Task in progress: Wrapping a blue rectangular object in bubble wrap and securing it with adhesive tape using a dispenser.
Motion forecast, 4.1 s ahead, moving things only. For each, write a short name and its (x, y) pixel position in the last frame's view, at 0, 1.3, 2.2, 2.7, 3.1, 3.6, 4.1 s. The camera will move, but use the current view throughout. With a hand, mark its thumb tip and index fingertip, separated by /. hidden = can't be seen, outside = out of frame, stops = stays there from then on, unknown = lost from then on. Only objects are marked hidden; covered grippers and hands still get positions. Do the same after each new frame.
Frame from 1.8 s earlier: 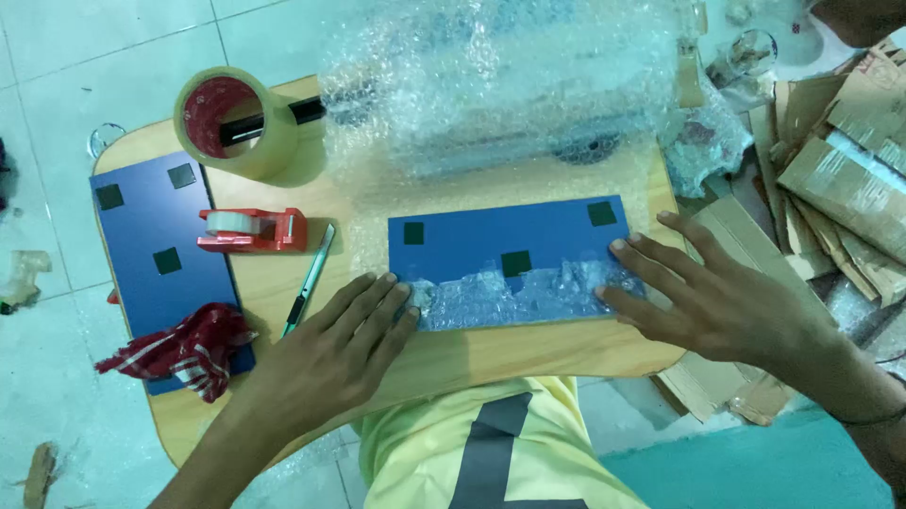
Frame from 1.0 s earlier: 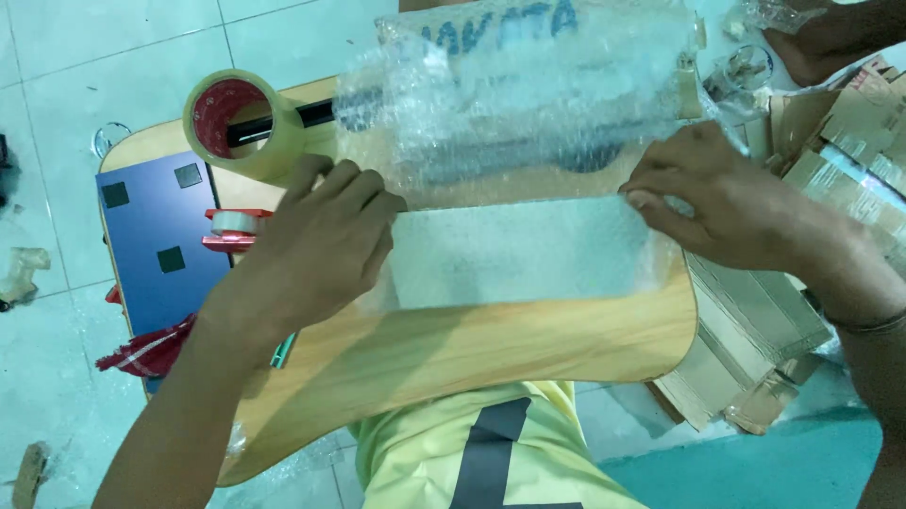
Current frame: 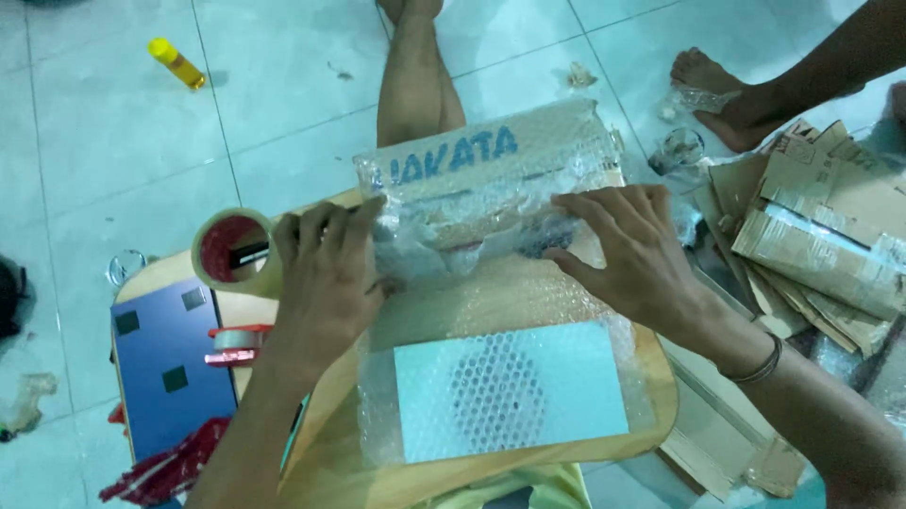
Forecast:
blue rectangular board with a pale reverse side: (510, 392) (508, 373) (509, 369) (506, 367) (512, 366) (509, 363) (505, 365)
clear bubble wrap sheet: (503, 332) (503, 375) (504, 369) (501, 368) (506, 369) (503, 366) (498, 366)
left hand: (387, 282)/(383, 202) (417, 442)/(423, 429) (429, 440)/(420, 438) (426, 438)/(420, 435) (427, 456)/(432, 449) (432, 448)/(432, 440) (471, 458)/(452, 429)
right hand: (548, 248)/(551, 195) (592, 438)/(556, 398) (509, 429)/(484, 393) (507, 412)/(504, 395) (525, 428)/(510, 414) (501, 435)/(503, 417) (505, 436)/(508, 426)

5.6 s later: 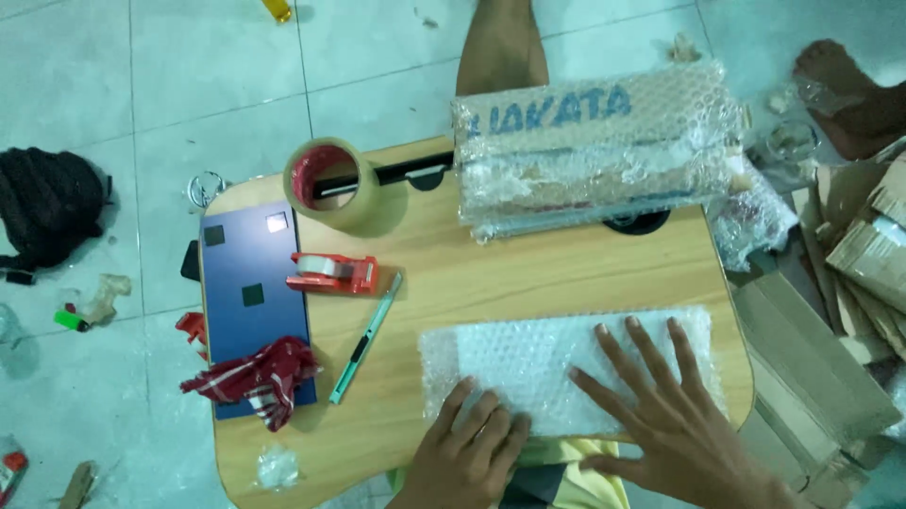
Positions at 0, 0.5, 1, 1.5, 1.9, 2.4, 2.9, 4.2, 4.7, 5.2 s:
blue rectangular board with a pale reverse side: (569, 378) (576, 382) (571, 379) (569, 376) (569, 383) (570, 384) (557, 351) (560, 316) (566, 313) (558, 319)
clear bubble wrap sheet: (566, 378) (570, 382) (562, 378) (558, 377) (560, 384) (561, 383) (543, 349) (550, 316) (556, 314) (551, 320)
left hand: (511, 439)/(521, 418) (516, 425)/(527, 416) (511, 433)/(518, 420) (505, 440)/(514, 420) (495, 438)/(507, 431) (494, 449)/(502, 435) (475, 403)/(482, 402) (531, 392)/(524, 373) (538, 410)/(552, 391) (342, 295)/(305, 225)
right hand: (581, 471)/(574, 369) (583, 450)/(581, 374) (612, 451)/(616, 359) (621, 446)/(624, 380) (626, 455)/(630, 389) (673, 448)/(668, 423) (672, 456)/(677, 396) (631, 385)/(625, 362) (616, 407)/(631, 367) (592, 321)/(598, 311)

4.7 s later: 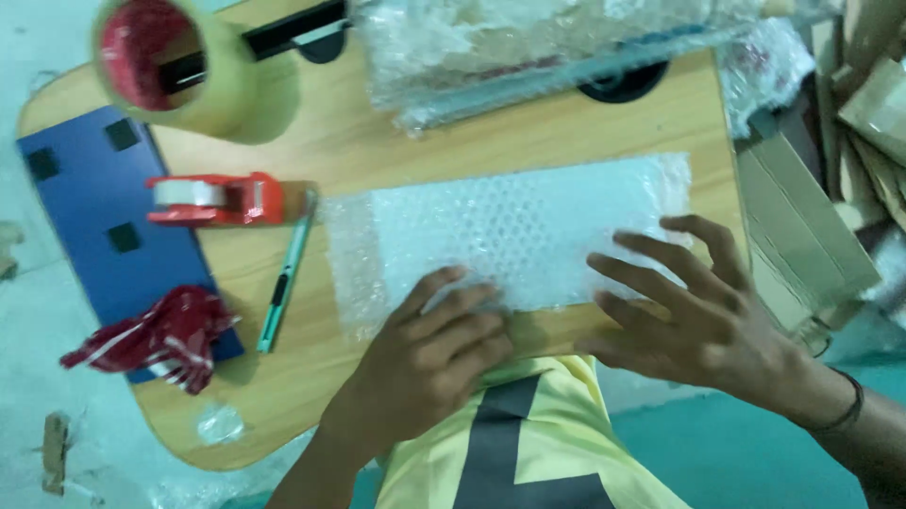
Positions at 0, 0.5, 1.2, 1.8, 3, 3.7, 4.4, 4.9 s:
blue rectangular board with a pale reverse side: (521, 238) (511, 250) (498, 249) stops
clear bubble wrap sheet: (510, 240) (504, 250) (493, 250) stops
red tape dispenser: (215, 199) (215, 199) (320, 239) (330, 227) (347, 247) (353, 254) (237, 192) (223, 201)
left hand: (488, 361)/(505, 338) (219, 249)/(127, 155) (311, 279)/(309, 219) (313, 252)/(324, 208) (337, 276)/(325, 222) (354, 285)/(334, 236) (258, 230)/(214, 167) (400, 343)/(428, 320)
right hand: (581, 341)/(599, 297) (551, 251)/(559, 238) (395, 288)/(375, 203) (430, 267)/(447, 270) (450, 267)/(458, 266) (459, 272)/(468, 270) (456, 283)/(435, 258) (454, 322)/(398, 176)

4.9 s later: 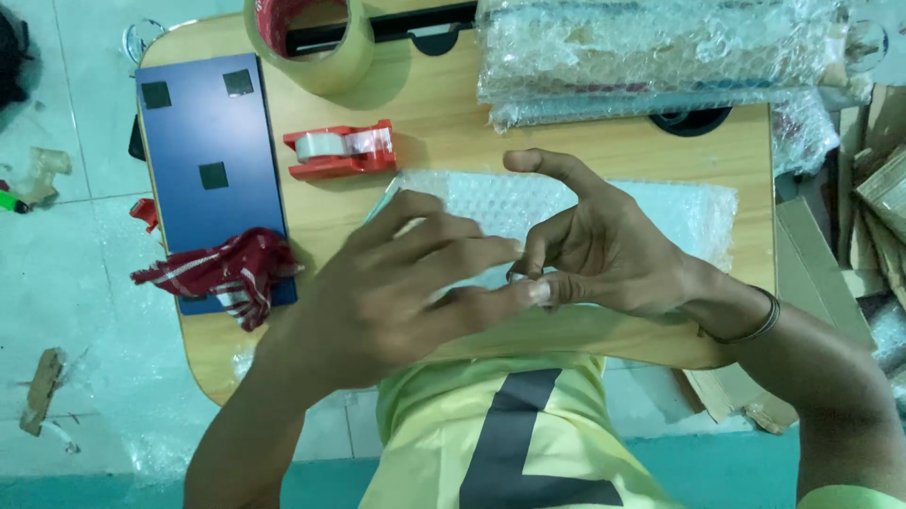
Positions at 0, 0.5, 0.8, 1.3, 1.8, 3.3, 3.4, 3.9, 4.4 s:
blue rectangular board with a pale reverse side: (578, 246) (573, 237) (573, 240) (575, 242) (578, 245) (581, 250) (581, 254) (590, 270) (582, 274)
clear bubble wrap sheet: (569, 246) (568, 237) (568, 241) (572, 242) (576, 245) (578, 250) (578, 254) (587, 270) (580, 274)
left hand: (505, 300)/(540, 281) (427, 281)/(419, 276) (443, 300)/(437, 290) (454, 312)/(458, 302) (458, 312)/(461, 303) (460, 303)/(463, 292) (458, 303)/(462, 284) (466, 292)/(463, 270) (456, 255)/(458, 264)
right hand: (539, 297)/(508, 158) (515, 322)/(484, 262) (524, 291)/(491, 272) (530, 293)/(499, 271) (541, 295)/(504, 269) (554, 305)/(512, 276) (555, 303)/(511, 278) (574, 303)/(521, 279) (571, 308)/(512, 278)

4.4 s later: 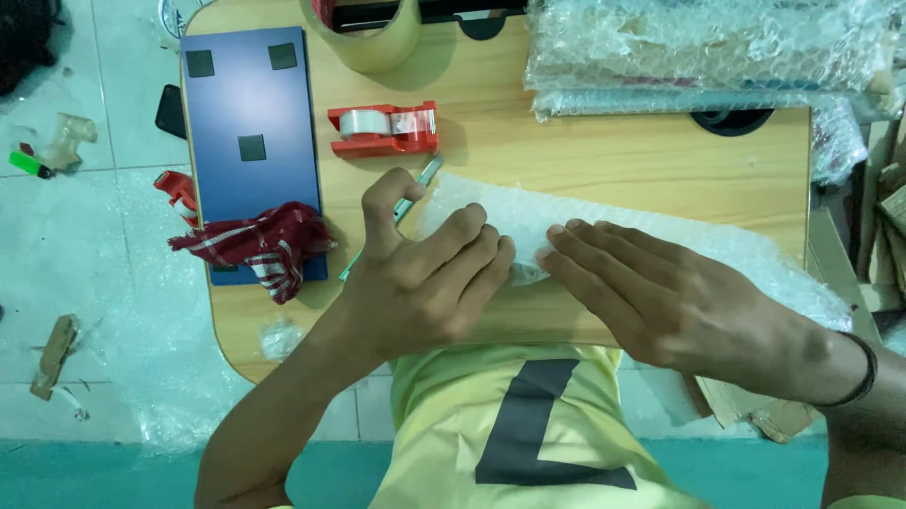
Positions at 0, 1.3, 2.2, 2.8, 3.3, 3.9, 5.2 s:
red tape dispenser: (384, 130) (489, 165) (521, 188) (518, 185) (515, 186) (516, 190) (509, 190)
left hand: (502, 226)/(504, 235) (449, 183)/(464, 138) (484, 211)/(505, 163) (480, 206)/(502, 158) (472, 204)/(502, 159) (459, 209)/(490, 152) (461, 207)/(474, 144)
right hand: (606, 291)/(552, 255) (584, 208)/(587, 193) (583, 204)/(591, 198) (554, 231)/(567, 183) (557, 238)/(583, 247) (597, 243)/(628, 239) (608, 238)/(631, 239)

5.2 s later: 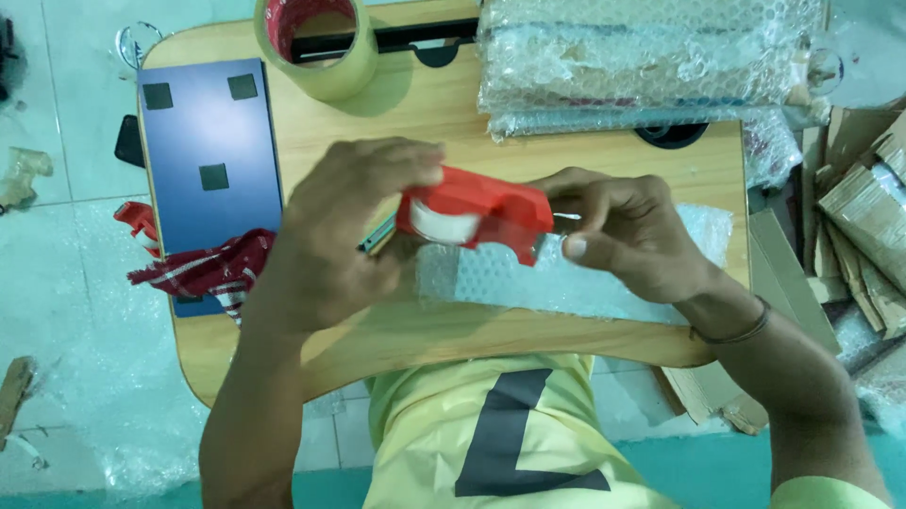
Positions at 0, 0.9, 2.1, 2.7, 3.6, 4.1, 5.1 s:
blue rectangular board with a pale reverse side: (580, 259) (580, 259) (580, 245) (579, 243) (571, 249) (572, 239) (575, 233)
clear bubble wrap sheet: (575, 259) (575, 259) (572, 244) (571, 241) (563, 248) (564, 237) (567, 231)
red tape dispenser: (474, 212) (353, 169) stops
left hand: (431, 230)/(436, 171) (470, 264)/(468, 231) (538, 301)/(546, 283) (556, 291)/(566, 277) (551, 307)/(554, 313) (549, 308)/(563, 291) (572, 298)/(591, 266)
right hand: (571, 252)/(592, 252) (592, 317)/(563, 270) (608, 295)/(574, 280) (606, 302)/(579, 272) (616, 313)/(591, 280) (618, 319)/(595, 264) (607, 310)/(590, 259)

